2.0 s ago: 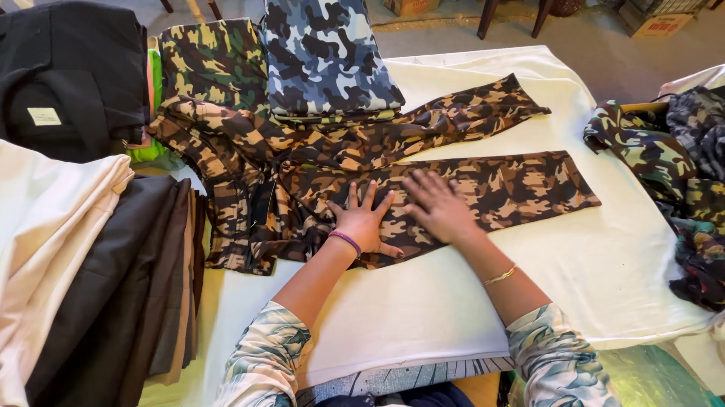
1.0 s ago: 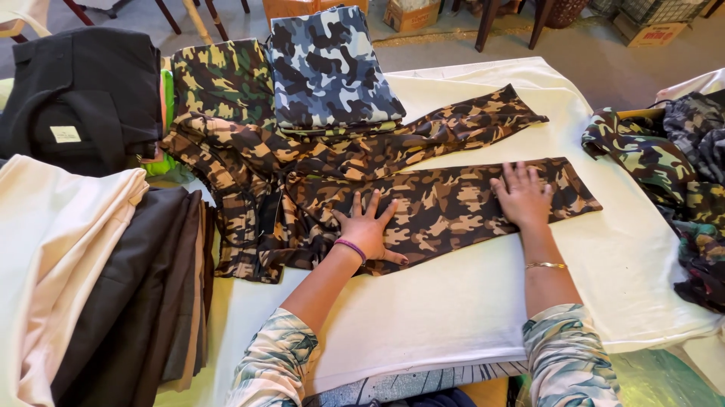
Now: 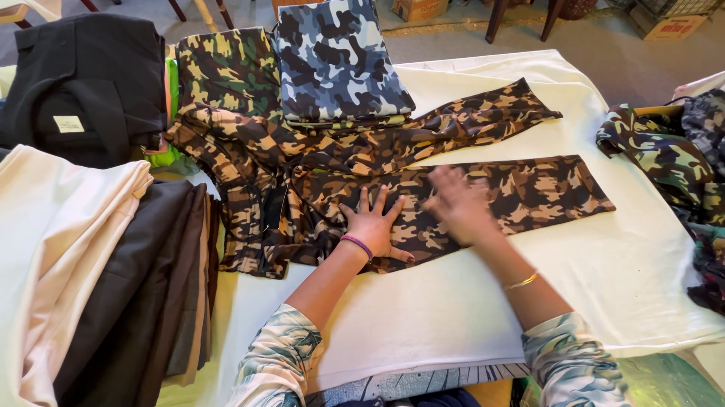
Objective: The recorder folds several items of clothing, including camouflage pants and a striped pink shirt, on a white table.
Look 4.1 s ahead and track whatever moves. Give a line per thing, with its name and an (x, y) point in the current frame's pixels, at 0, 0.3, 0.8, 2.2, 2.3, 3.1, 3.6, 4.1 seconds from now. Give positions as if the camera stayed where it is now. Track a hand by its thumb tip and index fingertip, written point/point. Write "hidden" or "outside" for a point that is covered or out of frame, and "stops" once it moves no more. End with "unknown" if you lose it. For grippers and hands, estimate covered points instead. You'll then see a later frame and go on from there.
brown camouflage pants: (360, 179) (360, 179) (360, 179) (391, 221) (388, 220) (390, 217) (385, 213) (384, 211)
left hand: (413, 265)/(402, 197) (411, 264)/(402, 198) (408, 215)/(379, 188) (400, 225)/(396, 201) (361, 191)/(363, 180) (370, 240)/(376, 234) (394, 224)/(393, 220) (429, 259)/(428, 232)
right hand: (425, 199)/(433, 170) (454, 190)/(460, 164) (434, 210)/(433, 183) (451, 219)/(446, 210) (472, 215)/(462, 191) (590, 202)/(577, 191) (590, 187)/(594, 189) (579, 198)/(604, 176)

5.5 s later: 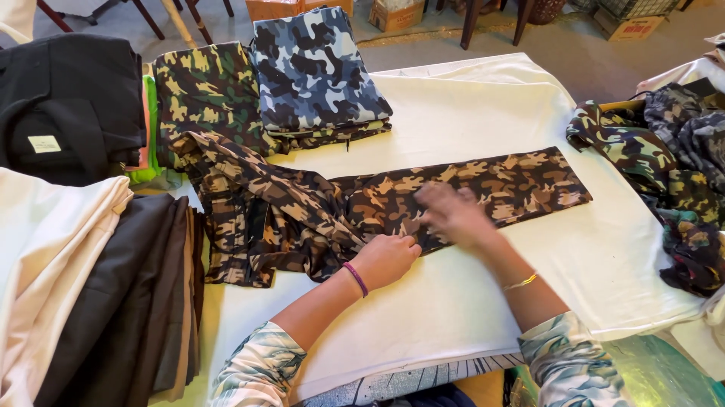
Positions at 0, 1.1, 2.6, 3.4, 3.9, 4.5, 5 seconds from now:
brown camouflage pants: (368, 213) (370, 212) (366, 208) (401, 198) (414, 193) (414, 195) (430, 195)
left hand: (408, 260)/(407, 257) (407, 259)/(405, 256) (405, 248)/(403, 245) (362, 196)/(359, 191) (315, 147)/(294, 142) (312, 151)/(304, 139) (328, 256)/(325, 245)
right hand: (426, 218)/(419, 194) (507, 179)/(521, 161) (480, 186)/(491, 167) (545, 162)/(541, 151) (565, 162)/(561, 149) (564, 163)/(562, 151) (576, 160)/(574, 150)

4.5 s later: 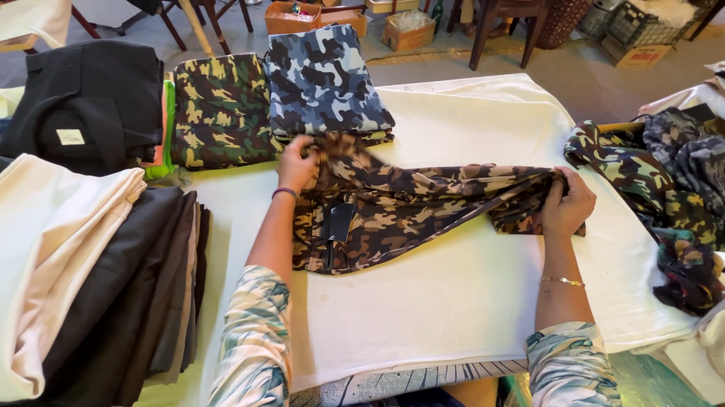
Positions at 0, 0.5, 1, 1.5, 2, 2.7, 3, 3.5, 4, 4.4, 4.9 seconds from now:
brown camouflage pants: (413, 206) (428, 205) (442, 210) (427, 179) (409, 195) (394, 195) (389, 196) (407, 203) (343, 219) stops
left hand: (318, 160)/(311, 149) (327, 260)/(325, 250) (283, 245)/(285, 223) (238, 182)/(228, 171) (259, 217)/(236, 206) (282, 212)/(270, 183) (384, 250)/(386, 220) (381, 251)/(391, 230) (280, 186)/(305, 183) (286, 222)/(278, 182) (271, 211)/(270, 209)
right hand: (559, 179)/(557, 167) (571, 176)/(569, 167) (601, 183)/(602, 169) (591, 157)/(582, 147) (546, 191)/(541, 184) (527, 170)/(525, 157) (535, 171)/(543, 154) (602, 182)/(652, 200) (405, 234)/(389, 212) (471, 231)/(447, 212) (466, 238)/(453, 221)

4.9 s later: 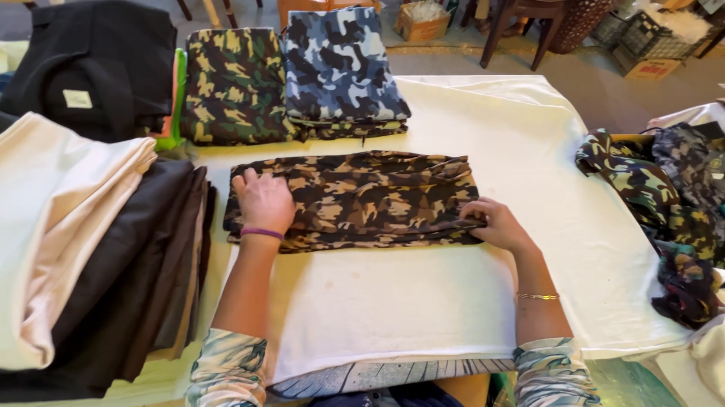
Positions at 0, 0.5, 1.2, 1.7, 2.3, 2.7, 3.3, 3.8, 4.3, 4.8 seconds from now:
brown camouflage pants: (357, 201) (352, 202) (360, 202) (360, 201) (362, 202) (359, 197) (411, 201) (403, 200) stops
left hand: (285, 190)/(283, 189) (472, 177)/(478, 149) (397, 167)/(399, 158) (310, 195)/(302, 190) (343, 174)/(333, 157) (379, 142)/(370, 122) (369, 205)/(361, 177) (339, 199)/(346, 191) (349, 231)/(342, 232) (342, 195)/(336, 182)
right hand: (475, 232)/(464, 215) (470, 236)/(462, 224) (471, 234)/(470, 227) (472, 205)/(480, 195) (464, 212)/(479, 197) (459, 213)/(480, 180) (525, 204)/(545, 185) (483, 211)/(497, 188) stops

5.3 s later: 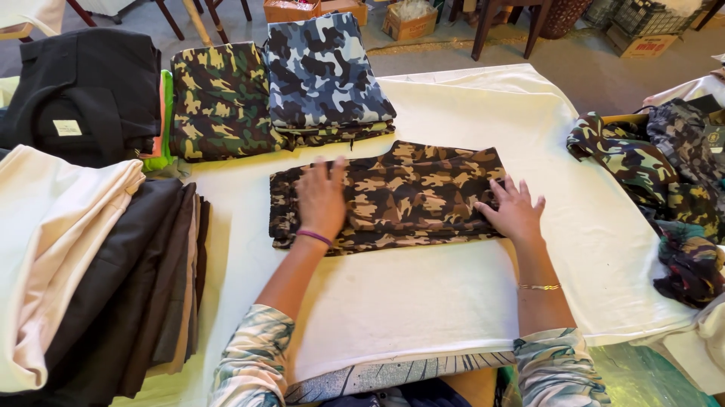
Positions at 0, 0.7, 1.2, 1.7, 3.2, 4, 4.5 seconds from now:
left hand: (324, 193)/(333, 156) (394, 239)/(386, 207) (332, 199)/(331, 197) (393, 229)/(375, 188) stops
right hand: (472, 206)/(489, 182) (470, 187)/(482, 167) (467, 184)/(481, 165) (437, 189)/(436, 168) (471, 179)/(486, 160) (476, 180)/(492, 162) (452, 184)/(467, 163)

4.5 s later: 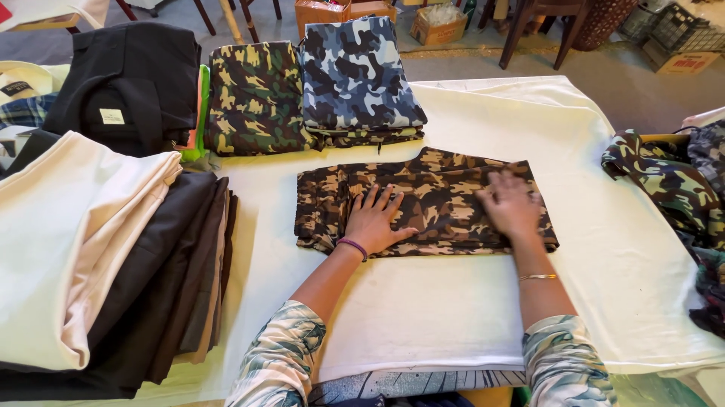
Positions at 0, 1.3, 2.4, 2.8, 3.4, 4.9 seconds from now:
brown camouflage pants: (424, 207) (362, 203) (439, 202) (444, 201) (444, 204) (444, 224)
left hand: (415, 232)/(401, 193) (314, 192)/(294, 192) (407, 223)/(398, 189) (413, 248)/(423, 234) (421, 229)/(410, 189) (395, 224)/(395, 183)
right hand: (477, 192)/(493, 172) (403, 217)/(411, 183) (464, 195)/(476, 174) (480, 183)/(483, 176) (415, 206)/(416, 187) (487, 233)/(478, 222)

